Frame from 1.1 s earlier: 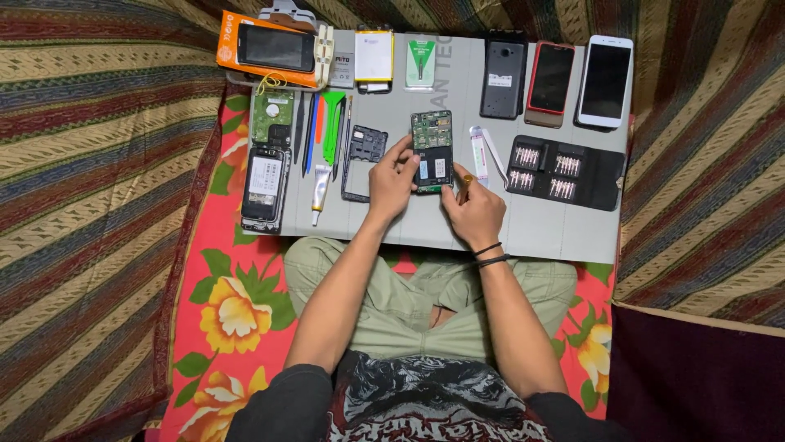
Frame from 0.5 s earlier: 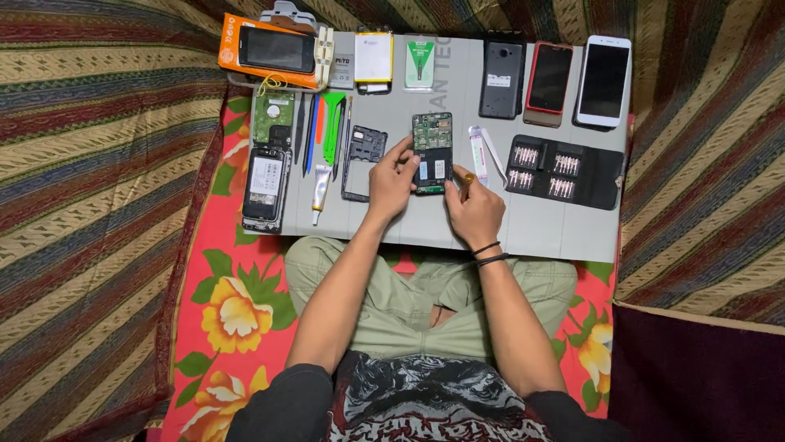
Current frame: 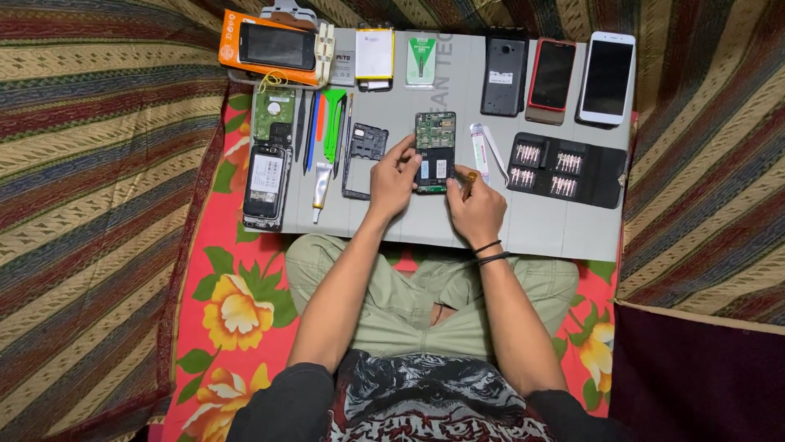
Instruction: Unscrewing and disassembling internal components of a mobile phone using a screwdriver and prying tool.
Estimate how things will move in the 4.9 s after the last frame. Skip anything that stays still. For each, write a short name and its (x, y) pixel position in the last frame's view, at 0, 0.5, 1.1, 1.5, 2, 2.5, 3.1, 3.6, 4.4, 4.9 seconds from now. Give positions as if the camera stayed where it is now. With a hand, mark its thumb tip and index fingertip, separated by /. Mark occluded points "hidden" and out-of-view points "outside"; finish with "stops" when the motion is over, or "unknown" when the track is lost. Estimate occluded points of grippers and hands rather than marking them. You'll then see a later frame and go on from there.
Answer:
opened phone with exposed green circuit board: (434, 152) (436, 155) (436, 157) (442, 166) (439, 172) stops
left hand: (418, 159)/(414, 139) (419, 160)/(415, 141) (419, 161)/(415, 142) (425, 169)/(424, 147) (436, 175)/(429, 133) (432, 177)/(431, 134) (432, 174)/(429, 135) (429, 175)/(422, 141) (431, 174)/(422, 138) (435, 162)/(417, 119)
right hand: (451, 183)/(458, 171) (452, 183)/(458, 174) (452, 181)/(458, 177) (454, 184)/(457, 188) (453, 188)/(456, 193) (452, 189)/(456, 194) (452, 189)/(456, 197) (452, 190)/(456, 196) (453, 187)/(456, 193) (458, 185)/(457, 188)

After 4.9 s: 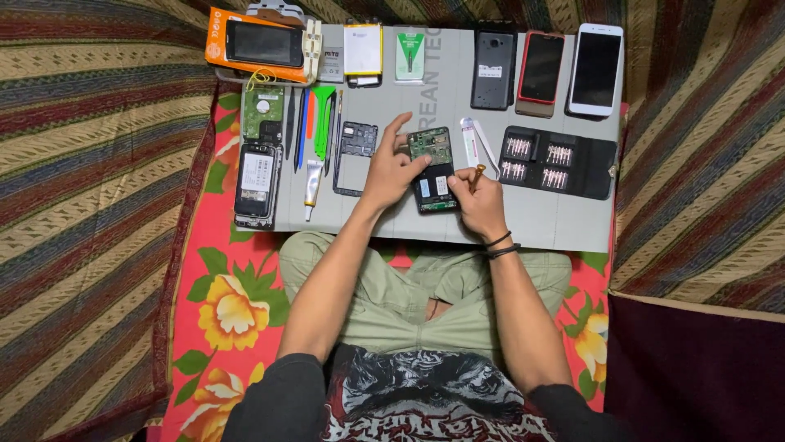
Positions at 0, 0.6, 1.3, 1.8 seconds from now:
opened phone with exposed green circuit board: (433, 169) (442, 199) (448, 230) (447, 230)
gold precision screwdriver: (475, 180) (497, 213) (505, 244) (500, 243)
left hand: (427, 159)/(409, 116) (450, 183)/(425, 120) (459, 204)/(450, 134) (452, 203)/(448, 143)
right hand: (452, 181)/(451, 185) (462, 217)/(464, 227) (461, 254)/(470, 262) (453, 252)/(463, 259)

